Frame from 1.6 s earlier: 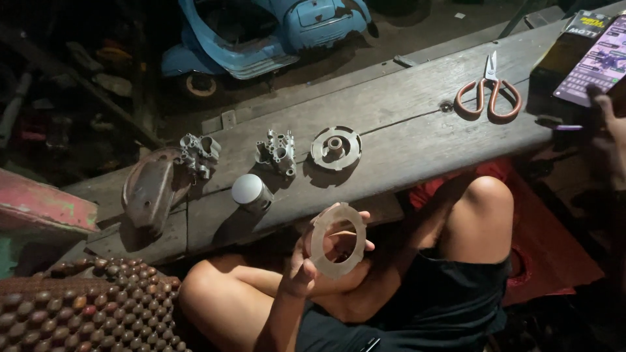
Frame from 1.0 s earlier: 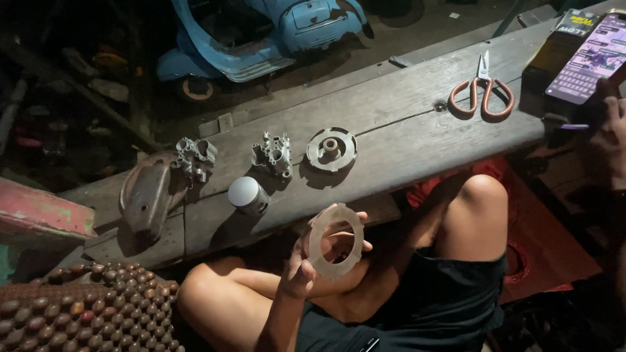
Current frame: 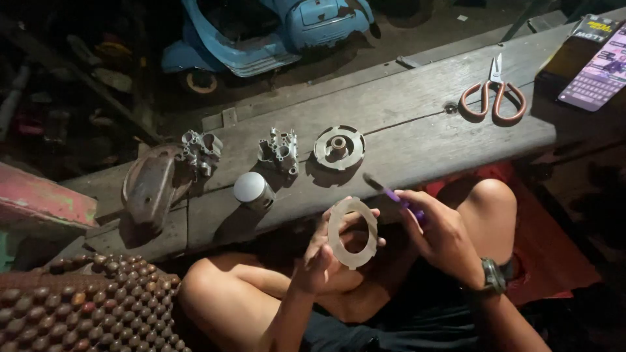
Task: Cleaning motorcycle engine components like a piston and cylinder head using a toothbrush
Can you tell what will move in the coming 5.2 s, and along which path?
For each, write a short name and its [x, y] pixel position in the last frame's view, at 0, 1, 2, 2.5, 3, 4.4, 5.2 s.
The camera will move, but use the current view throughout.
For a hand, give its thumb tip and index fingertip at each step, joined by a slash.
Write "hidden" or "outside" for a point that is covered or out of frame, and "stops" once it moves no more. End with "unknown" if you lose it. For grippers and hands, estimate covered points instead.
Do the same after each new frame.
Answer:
purple toothbrush: [401, 201] [387, 203] [535, 97] hidden hidden [409, 215] [394, 214]
right hand: [405, 217]/[399, 196] [394, 216]/[390, 196] [530, 113]/[547, 91] unknown

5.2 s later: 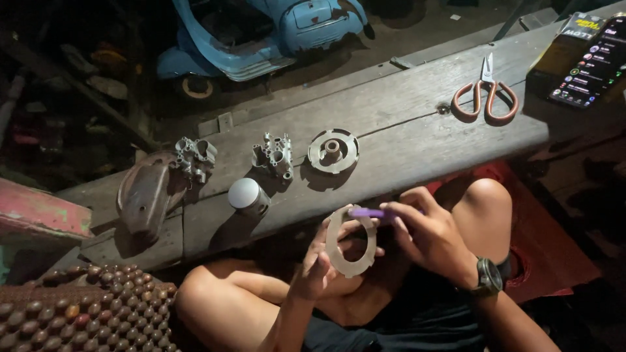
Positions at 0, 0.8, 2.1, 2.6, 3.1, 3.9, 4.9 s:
notched metal clutch plate ring: [351, 241] [353, 241] [358, 245] [352, 242] [346, 239] [349, 239] [338, 242]
left hand: [324, 257]/[351, 208] [328, 258]/[354, 210] [329, 258]/[358, 210] [321, 257]/[354, 210] [308, 250]/[342, 211] [312, 253]/[346, 212] [302, 257]/[352, 216]

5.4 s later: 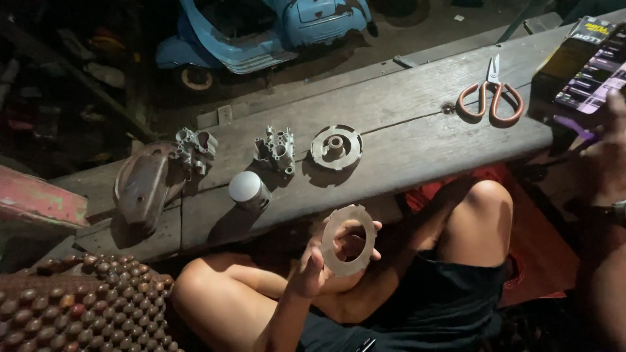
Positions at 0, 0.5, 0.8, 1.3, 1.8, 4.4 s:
notched metal clutch plate ring: [348, 240] [348, 240] [348, 240] [355, 241] [363, 242] [345, 232]
purple toothbrush: [582, 132] [556, 143] [555, 141] [542, 167] [410, 234] hidden
left hand: [312, 253]/[357, 212] [312, 254]/[358, 214] [313, 253]/[358, 213] [321, 255]/[362, 213] [328, 252]/[359, 205] [307, 241]/[361, 209]
right hand: [578, 141]/[606, 99] [577, 162]/[583, 145] [577, 158]/[581, 155] [532, 172]/[558, 124] [414, 242]/[410, 220] unknown

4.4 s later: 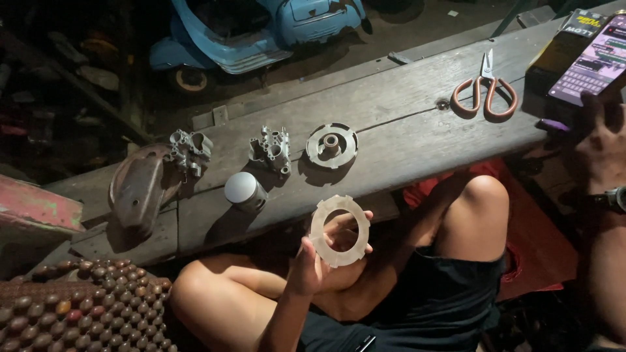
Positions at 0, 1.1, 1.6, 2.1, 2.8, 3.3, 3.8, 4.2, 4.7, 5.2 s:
notched metal clutch plate ring: [340, 231] [340, 231] [339, 229] [338, 228] [336, 230] [336, 230] [339, 227] [323, 224] [313, 225] [314, 224]
purple toothbrush: hidden hidden [582, 124] hidden hidden [566, 144] [404, 218] [386, 222] [374, 217] [363, 229]
left hand: [301, 241]/[356, 207] [303, 241]/[351, 203] [303, 240]/[351, 202] [303, 239]/[353, 204] [297, 242]/[349, 204] [299, 239]/[351, 204] [304, 239]/[340, 196] [279, 232]/[342, 204] [270, 233]/[334, 209] [267, 235]/[335, 205]

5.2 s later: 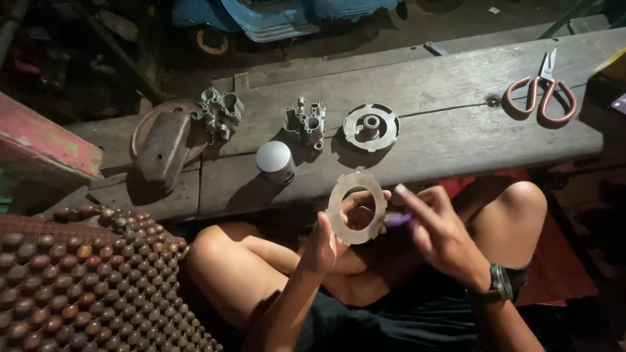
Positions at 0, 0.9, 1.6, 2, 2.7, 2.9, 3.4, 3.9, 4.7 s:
notched metal clutch plate ring: [357, 207] [359, 208] [363, 215] [371, 215] [377, 216] [379, 215] [377, 216] [370, 217] [384, 219]
purple toothbrush: [402, 219] [412, 195] [436, 190] [439, 189] [449, 184] [449, 183] [452, 184] [451, 181] [445, 186]
left hand: [308, 211]/[379, 190] [317, 217]/[375, 189] [339, 230]/[356, 229] [338, 233]/[364, 204] [348, 234]/[351, 199] [332, 214]/[373, 179] [334, 219]/[373, 185] [332, 228]/[347, 209] [342, 226]/[375, 180]
right hand: [413, 223]/[399, 185] [421, 207]/[412, 186] [425, 216]/[424, 185] [431, 200]/[424, 188] [442, 189]/[435, 184] [438, 192]/[438, 183] [441, 190]/[441, 184] [437, 195]/[444, 179] [435, 191]/[435, 186]

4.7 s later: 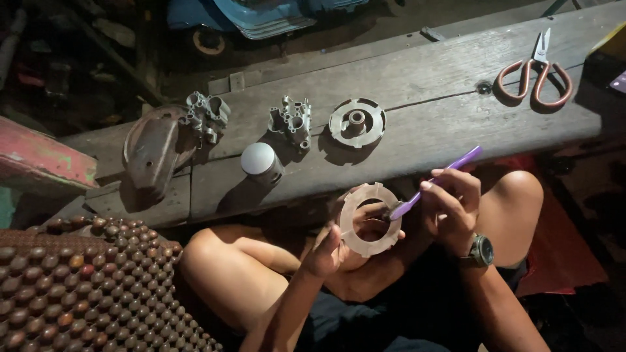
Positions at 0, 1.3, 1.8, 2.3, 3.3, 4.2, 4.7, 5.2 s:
notched metal clutch plate ring: [371, 220] [371, 225] [371, 227] [372, 229] stops
purple toothbrush: [434, 183] [439, 181] [435, 184] [436, 185] [438, 181] [432, 185] [434, 186] [450, 176]
left hand: [329, 229]/[361, 180] [324, 226]/[377, 188] [323, 221]/[378, 194] [327, 219]/[387, 198] [332, 223]/[384, 198] [335, 223]/[388, 196] stops
right hand: [425, 188]/[424, 183] [423, 211]/[428, 181] [422, 216]/[424, 186] [421, 196]/[424, 185] [426, 189]/[427, 179] [419, 218]/[421, 185] [418, 203]/[422, 184] [436, 181]/[441, 171]

